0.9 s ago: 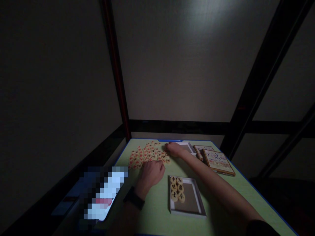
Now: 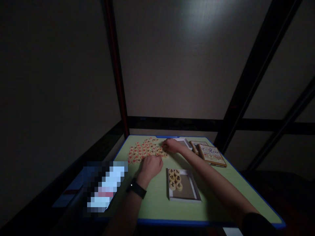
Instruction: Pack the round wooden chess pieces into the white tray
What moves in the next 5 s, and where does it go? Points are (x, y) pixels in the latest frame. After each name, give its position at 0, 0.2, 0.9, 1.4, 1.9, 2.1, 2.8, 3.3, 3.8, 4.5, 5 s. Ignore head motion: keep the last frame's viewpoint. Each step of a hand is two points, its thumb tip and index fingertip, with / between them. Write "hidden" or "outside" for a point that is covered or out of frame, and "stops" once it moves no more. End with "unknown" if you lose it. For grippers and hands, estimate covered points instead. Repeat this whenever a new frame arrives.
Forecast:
left hand: (159, 160)/(158, 163) (159, 160)/(158, 162) (160, 161)/(159, 163) (160, 161)/(159, 163) (160, 161)/(159, 162) (160, 160)/(159, 162) (173, 159)/(171, 161) (171, 159)/(171, 155) (171, 154)/(169, 154) (171, 151)/(170, 157) (170, 151)/(168, 157)
right hand: (167, 149)/(163, 148) (167, 150)/(163, 148) (167, 150)/(163, 149) (167, 151)/(164, 151) (170, 158)/(166, 158) (168, 157)/(165, 158) (171, 163)/(167, 159) (172, 160)/(167, 156) (173, 158)/(170, 154) (172, 163)/(169, 161) (171, 163)/(167, 159)

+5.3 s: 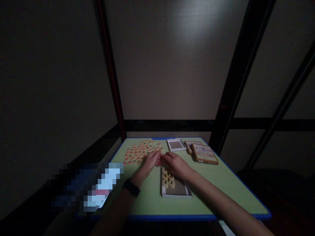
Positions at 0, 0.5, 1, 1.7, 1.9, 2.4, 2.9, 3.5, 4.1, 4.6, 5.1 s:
round wooden piece, black character: hidden hidden (170, 182) (167, 190) stops
left hand: (162, 150)/(163, 156) (161, 151)/(163, 158) (160, 152)/(163, 158) (161, 155)/(163, 162) (163, 156)/(163, 166) (150, 151)/(149, 155) (136, 155)/(139, 156) (136, 156)/(138, 157) (137, 164)/(139, 163) (138, 158)/(138, 158) (158, 159)/(160, 156)
right hand: (164, 162)/(161, 159) (166, 192)/(161, 187) (168, 188)/(166, 182) (169, 202)/(164, 185) (167, 200)/(162, 186) (172, 188)/(166, 179) (153, 152)/(149, 153) (147, 153)/(145, 155) (143, 162)/(142, 161) (144, 156)/(145, 154) (180, 182)/(176, 179)

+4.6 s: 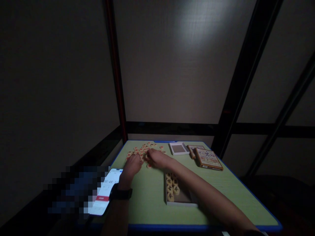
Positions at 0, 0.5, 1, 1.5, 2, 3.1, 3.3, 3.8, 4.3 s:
round wooden piece, black character: hidden (184, 184) (181, 198) (178, 198) (177, 198) hidden hidden hidden hidden
round wooden piece, black character: hidden (161, 160) (166, 163) (167, 164) (172, 166) (177, 197) stops
left hand: (140, 161)/(140, 161) (161, 163)/(163, 160) (168, 165)/(169, 162) (169, 165)/(170, 163) (174, 171)/(173, 166) (163, 164)/(162, 170) (164, 164)/(163, 173) (165, 170)/(164, 178) (155, 158)/(155, 162)
right hand: (147, 160)/(147, 157) (185, 188)/(180, 185) (189, 201)/(182, 202) (185, 200)/(181, 201) (180, 186)/(181, 189) (181, 197)/(181, 199) (180, 197)/(181, 199) (183, 173)/(182, 175) (178, 164)/(178, 167)

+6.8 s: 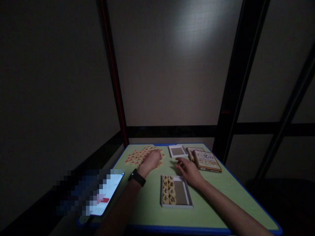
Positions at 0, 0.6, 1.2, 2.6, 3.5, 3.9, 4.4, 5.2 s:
round wooden piece, red character: hidden (172, 155) (176, 163) (178, 174) (179, 170) (178, 175) (176, 182) hidden
round wooden piece, red character: hidden hidden hidden (171, 165) (175, 170) hidden hidden (177, 178)
left hand: (159, 157)/(160, 157) (161, 150)/(162, 151) (150, 146)/(151, 147) (171, 170)/(173, 164) (178, 176)/(176, 170) (175, 178)/(177, 170) (165, 170)/(168, 170) (165, 172)/(171, 172)
right hand: (177, 165)/(174, 162) (173, 162)/(169, 157) (173, 166)/(171, 162) (180, 177)/(177, 174) (180, 171)/(176, 168) (177, 177)/(172, 173) (178, 183)/(174, 182) (176, 186)/(174, 178)

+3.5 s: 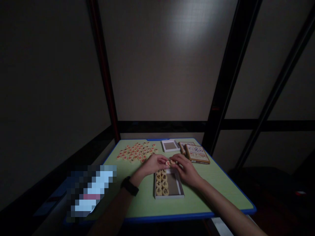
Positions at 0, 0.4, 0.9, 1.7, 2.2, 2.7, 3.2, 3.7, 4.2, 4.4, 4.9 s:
round wooden piece, red character: (172, 163) (170, 168) (168, 174) hidden hidden hidden hidden hidden hidden hidden hidden
round wooden piece, red character: (168, 163) hidden hidden (170, 171) stops
left hand: (170, 169)/(169, 163) (168, 171)/(170, 163) (158, 164)/(161, 163) (158, 165)/(163, 165) (158, 165)/(163, 165) (158, 160)/(161, 160) (149, 155)/(145, 149) (146, 154)/(146, 150) (145, 153)/(145, 150) (145, 154)/(145, 150) (145, 155)/(147, 152)
right hand: (173, 164)/(169, 161) (170, 170)/(165, 166) (170, 175)/(166, 175) (168, 178)/(167, 171) (170, 176)/(166, 171) (173, 176)/(167, 169) (171, 165)/(170, 168) (171, 160)/(169, 163) unknown

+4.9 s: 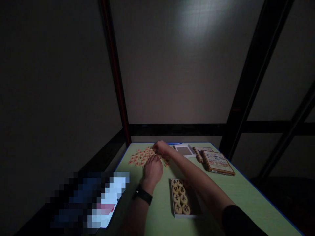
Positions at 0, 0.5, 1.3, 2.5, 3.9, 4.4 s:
left hand: (158, 162)/(159, 158) (159, 162)/(160, 159) (155, 158)/(157, 155) (180, 164)/(177, 160) (182, 168)/(177, 164) (184, 171)/(179, 165)
right hand: (157, 151)/(154, 151) (150, 149)/(147, 148) (148, 150)/(147, 149) (181, 164)/(176, 159) (194, 184)/(191, 187) (191, 181)/(191, 181)

